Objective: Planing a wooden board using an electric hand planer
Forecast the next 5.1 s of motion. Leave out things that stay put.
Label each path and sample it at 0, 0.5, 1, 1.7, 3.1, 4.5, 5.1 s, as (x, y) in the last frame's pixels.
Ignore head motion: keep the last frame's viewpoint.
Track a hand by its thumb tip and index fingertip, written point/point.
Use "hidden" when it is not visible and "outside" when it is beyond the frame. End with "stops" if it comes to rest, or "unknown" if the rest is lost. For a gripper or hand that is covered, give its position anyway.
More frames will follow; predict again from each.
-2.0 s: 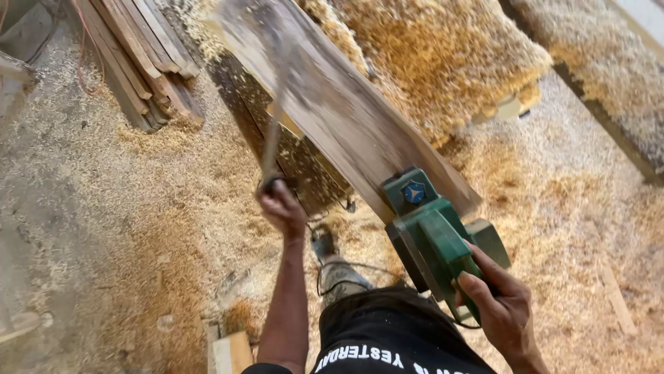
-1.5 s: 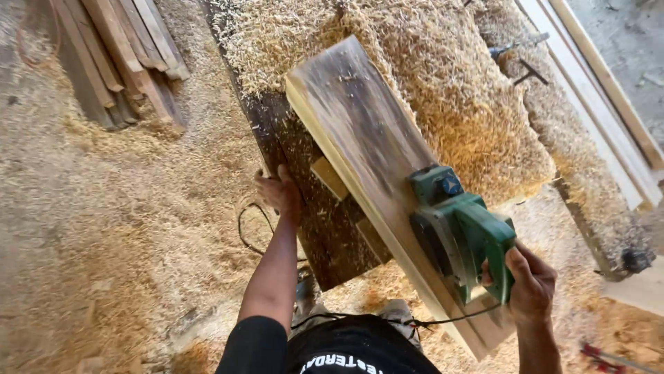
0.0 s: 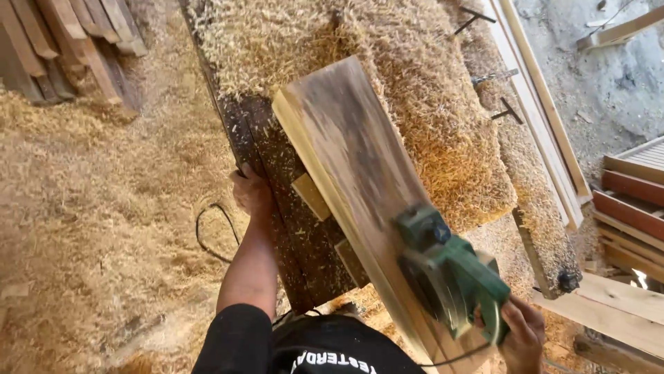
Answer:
green electric hand planer: (448, 274) (326, 76) (408, 217) (404, 251) (438, 321) (398, 266) (419, 263)
right hand: (506, 308)/(490, 293) (362, 54)/(355, 73) (460, 235)/(442, 241) (460, 280)/(443, 287) (496, 371)/(476, 361) (444, 310)/(444, 283) (458, 305)/(454, 280)

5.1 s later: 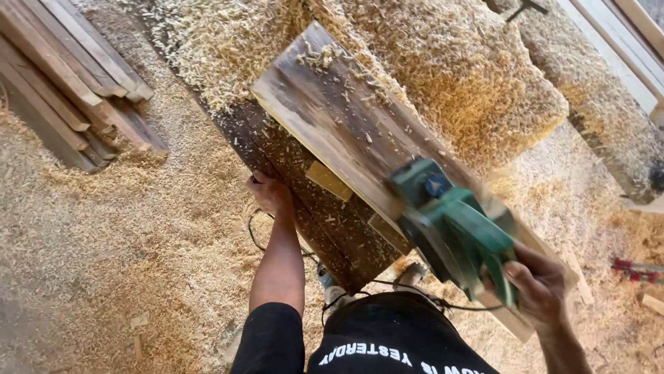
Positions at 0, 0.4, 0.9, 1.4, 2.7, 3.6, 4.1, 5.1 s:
green electric hand planer: (452, 229) (312, 106) (374, 161) (370, 165) (315, 94) (430, 185) (282, 35) (462, 180)
right hand: (506, 266)/(497, 236) (341, 105)/(335, 85) (415, 185)/(413, 153) (412, 188)/(412, 156) (347, 97)/(349, 69) (477, 217)/(480, 189) (303, 26)/outside (511, 211)/(505, 190)

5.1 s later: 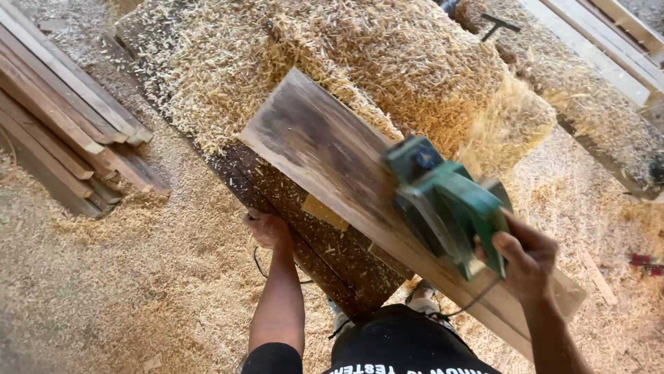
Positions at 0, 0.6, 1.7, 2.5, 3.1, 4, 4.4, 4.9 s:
green electric hand planer: (446, 208) (271, 75) (270, 88) (417, 209) (287, 132) (258, 157) (331, 183) (454, 263)
right hand: (498, 237)/(490, 215) (286, 64)/(288, 42) (291, 69)/(289, 53) (471, 229)/(462, 213) (316, 119)/(311, 106) (281, 153)/(278, 134) (361, 202)/(361, 176) (511, 311)/(506, 279)

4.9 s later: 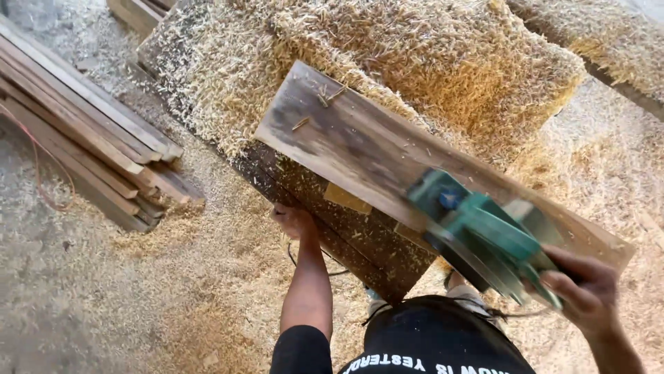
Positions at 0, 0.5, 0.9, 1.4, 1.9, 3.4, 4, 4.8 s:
green electric hand planer: (479, 237) (277, 96) (400, 170) (431, 178) (290, 99) (293, 67) (493, 195) (334, 138)
left hand: (274, 206)/(278, 209) (303, 213)/(289, 209) (304, 213)/(288, 207) (280, 204)/(284, 206) (277, 199)/(278, 207) (283, 202)/(284, 208) stops
right hand: (547, 279)/(538, 247) (272, 93)/(277, 73) (432, 187)/(434, 163) (475, 195)/(473, 170) (294, 100)/(296, 79) (296, 60)/(300, 43) (555, 223)/(556, 197) (359, 135)/(355, 115)

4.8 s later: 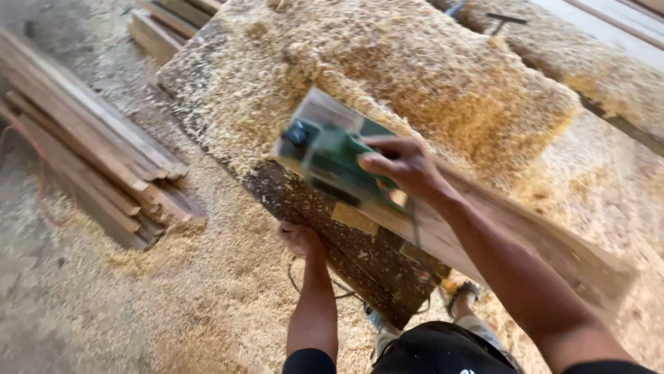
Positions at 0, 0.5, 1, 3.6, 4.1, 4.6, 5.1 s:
green electric hand planer: (337, 164) (627, 368) (574, 349) hidden hidden (609, 286) (440, 211)
metal try square: hidden hidden hidden (325, 140) (337, 106) (338, 110) (269, 219)
left hand: (283, 221)/(284, 227) (295, 230)/(289, 227) (315, 260)/(314, 259) (318, 190)/(310, 180) (317, 163)/(292, 148) (325, 169)/(295, 150) (286, 235)/(278, 232)
right hand: (361, 162)/(357, 142) outside (577, 347)/(573, 349) unknown

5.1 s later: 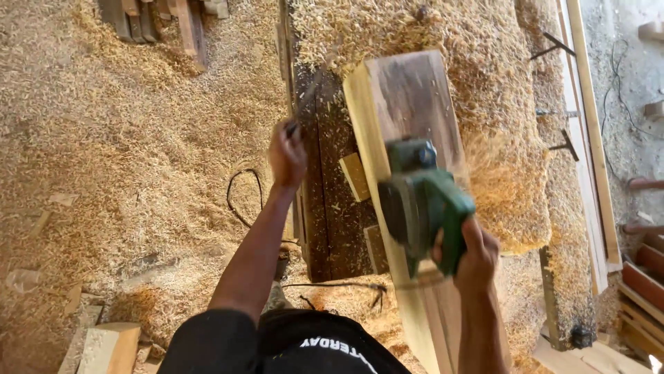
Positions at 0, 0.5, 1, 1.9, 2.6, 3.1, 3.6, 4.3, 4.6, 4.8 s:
green electric hand planer: (421, 208) (363, 68) (473, 291) (424, 139) (438, 210) (440, 124) (445, 158) (439, 65) (433, 112) (433, 227)
metal try square: (301, 109) (232, 158) (283, 147) hidden hidden hidden hidden hidden hidden hidden
left hand: (300, 131)/(296, 124) (230, 203)/(226, 202) (302, 153)/(287, 150) (320, 146)/(294, 154) (322, 146)/(294, 153) (321, 148)/(294, 156) (322, 146)/(295, 154) (321, 148)/(299, 157) (324, 148)/(298, 155) (325, 146)/(297, 151)
right hand: (472, 220)/(450, 235) (397, 64)/(390, 57) (536, 317)/(523, 317) (433, 160)/(454, 144) (452, 255)/(478, 238) (448, 147)/(472, 127) (458, 189)/(482, 169) (460, 75)/(483, 54) (456, 135)/(474, 115) (455, 266)/(479, 246)

